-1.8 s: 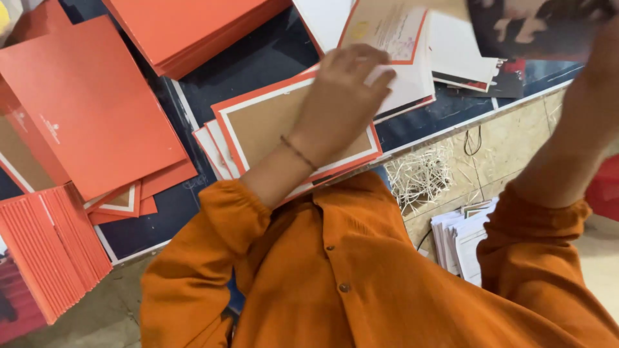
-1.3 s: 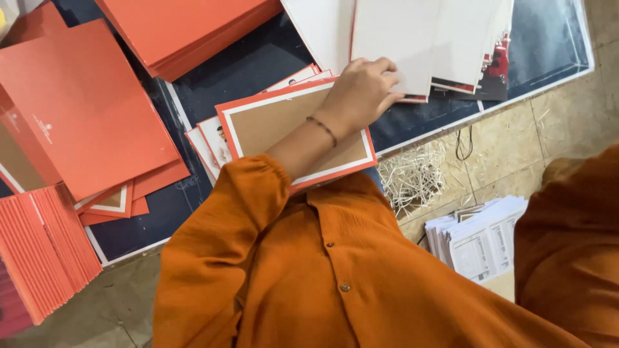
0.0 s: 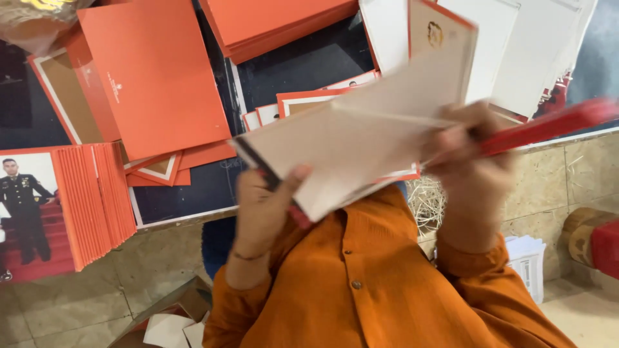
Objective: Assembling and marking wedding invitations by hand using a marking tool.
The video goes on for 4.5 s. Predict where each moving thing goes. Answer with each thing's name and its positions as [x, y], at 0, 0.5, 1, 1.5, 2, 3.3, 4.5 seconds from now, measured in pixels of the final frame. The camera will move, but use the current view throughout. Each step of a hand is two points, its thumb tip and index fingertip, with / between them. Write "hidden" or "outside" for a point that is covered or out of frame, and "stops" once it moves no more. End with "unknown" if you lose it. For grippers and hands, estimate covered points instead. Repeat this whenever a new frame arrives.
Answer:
tri-fold wedding invitation with photos: [358, 135] [181, 119] [324, 136] [264, 185] [388, 255] [322, 140] [331, 133]
red marking tool: [537, 130] [571, 213] [550, 142] [410, 89] [463, 175] [402, 135] [411, 122]
white tape backing strip: [397, 116] [542, 156] hidden hidden hidden hidden hidden
left hand: [308, 167]/[306, 154] [134, 160]/[108, 147] [293, 168]/[286, 171] [355, 137]/[377, 95] [346, 162]/[348, 128] [267, 161]/[260, 171] [268, 136]/[266, 154]
right hand: [448, 134]/[452, 138] [600, 172]/[595, 185] [511, 158]/[498, 151] [379, 126]/[395, 93] [514, 234]/[510, 227] [392, 119]/[393, 100] [392, 111]/[395, 96]

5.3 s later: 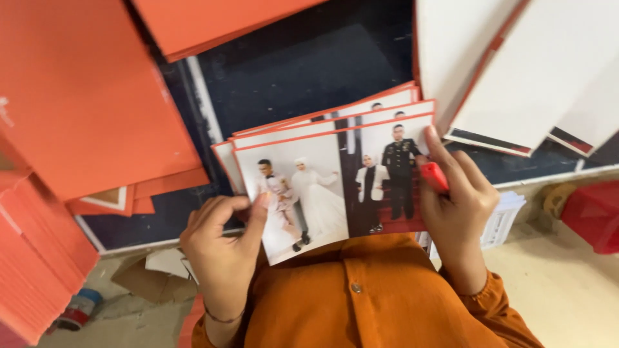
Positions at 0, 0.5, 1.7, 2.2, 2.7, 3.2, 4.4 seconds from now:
red marking tool: [435, 178] [427, 169] [462, 179] [436, 186] [416, 170] hidden [323, 221]
left hand: [265, 195]/[253, 214] [267, 197]/[256, 213] [259, 187]/[247, 213] [273, 209]/[242, 207] [270, 209]/[242, 210] [263, 204]/[238, 211] [235, 255]/[230, 239]
right hand: [434, 157]/[434, 130] [442, 171]/[431, 132] [414, 203]/[428, 212] [414, 205]/[439, 184] [415, 198]/[429, 168] unknown

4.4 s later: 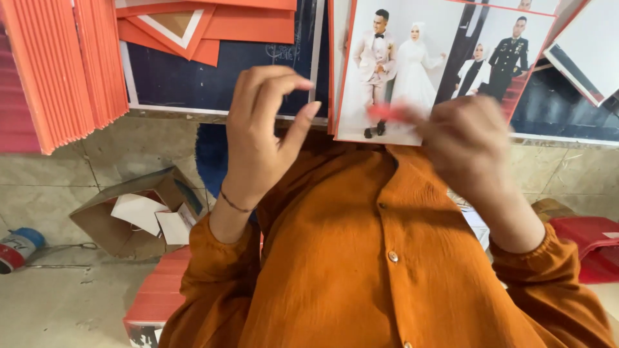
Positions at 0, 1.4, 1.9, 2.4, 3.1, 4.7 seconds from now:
tri-fold wedding invitation with photos: [435, 72] [455, 71] [462, 68] [465, 66] [461, 45] [452, 46]
red marking tool: [397, 114] [567, 146] hidden hidden [519, 105] [445, 103]
left hand: [316, 102]/[309, 88] [420, 136]/[449, 36] [315, 105]/[294, 131] [334, 93]/[322, 85] [324, 108]/[308, 96] outside
right hand: [421, 111]/[405, 111] [539, 136]/[542, 139] unknown

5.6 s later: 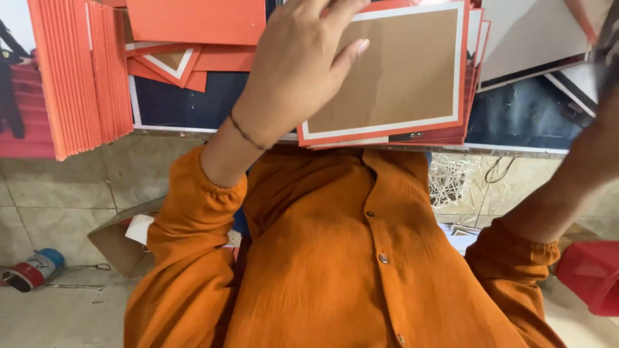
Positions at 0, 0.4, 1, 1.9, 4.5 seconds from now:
tri-fold wedding invitation with photos: [595, 48] [582, 52] [492, 75] [309, 13] [490, 238]
orange-edged brown backing board: [382, 72] [382, 73] [389, 98] stops
red marking tool: hidden hidden [403, 179] [580, 232] [558, 181]
left hand: [361, 42]/[359, 6] [393, 111]/[406, 50] [423, 111]/[423, 109] [238, 14]/[190, 68] [328, 71]/[324, 36]
right hand: [617, 70]/[597, 115] [588, 111]/[583, 130] [412, 143]/[417, 149] outside [548, 203]/[565, 216]

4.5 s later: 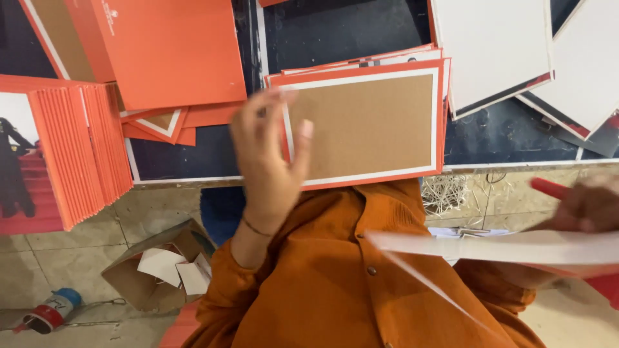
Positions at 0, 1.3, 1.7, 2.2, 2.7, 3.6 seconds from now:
tri-fold wedding invitation with photos: hidden [331, 88] [333, 31] outside [109, 30] [109, 30]
tri-fold wedding invitation with photos: [493, 251] [396, 240] [357, 198] [414, 224] [541, 222] [359, 127]
orange-edged brown backing board: [360, 124] [346, 158] [350, 110] [338, 132] [359, 127] [357, 86]
red marking tool: [553, 189] [475, 145] [482, 116] [502, 120] [534, 162] [480, 141]
left hand: [306, 123]/[298, 93] [271, 158]/[253, 146] [236, 49]/[228, 47] [57, 43]/outside [307, 139]/[271, 109] [279, 137]/[269, 153]
right hand: [546, 212]/[565, 225] [464, 148]/[453, 144] [453, 123]/[451, 116] [481, 126]/[480, 119] outside [446, 113]/[466, 87]

